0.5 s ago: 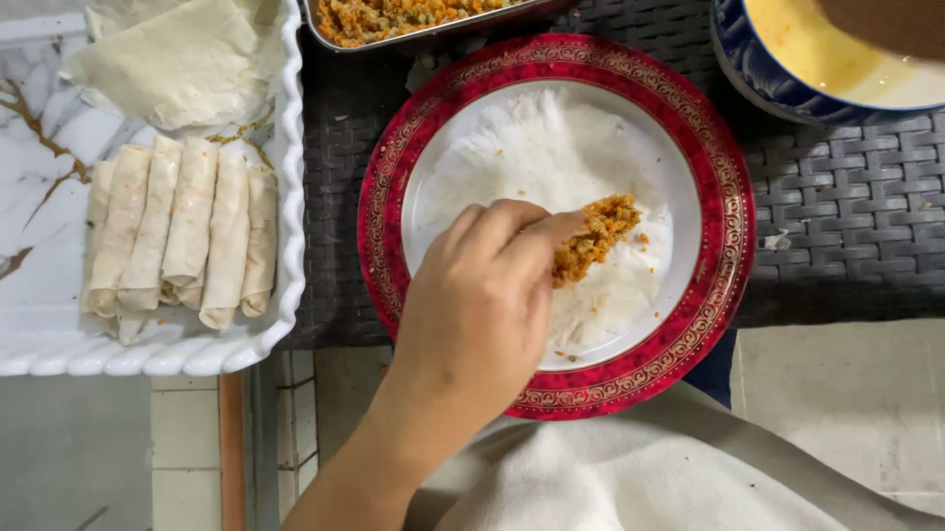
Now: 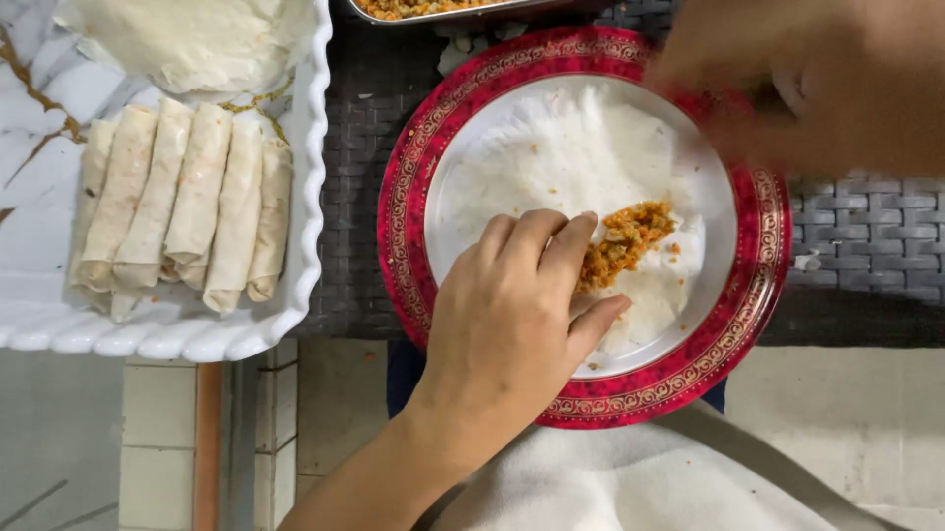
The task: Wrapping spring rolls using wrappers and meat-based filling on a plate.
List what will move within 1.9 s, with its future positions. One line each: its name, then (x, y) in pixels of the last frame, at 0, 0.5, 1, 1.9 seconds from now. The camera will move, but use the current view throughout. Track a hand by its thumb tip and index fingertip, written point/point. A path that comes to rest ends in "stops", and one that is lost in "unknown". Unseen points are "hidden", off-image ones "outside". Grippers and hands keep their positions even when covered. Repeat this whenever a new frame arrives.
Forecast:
thin white spring roll wrapper: (570, 211) (570, 211) (554, 196) (549, 185)
portion of orange meat filling: (613, 249) (595, 249) (589, 236) (567, 244)
left hand: (620, 306)/(588, 222) (606, 282)/(575, 240) (605, 324)/(589, 275) (552, 266)/(535, 252)
right hand: (776, 220)/(724, 153) (644, 275)/(600, 224) (664, 299)/(638, 264) (665, 234)/(647, 200)

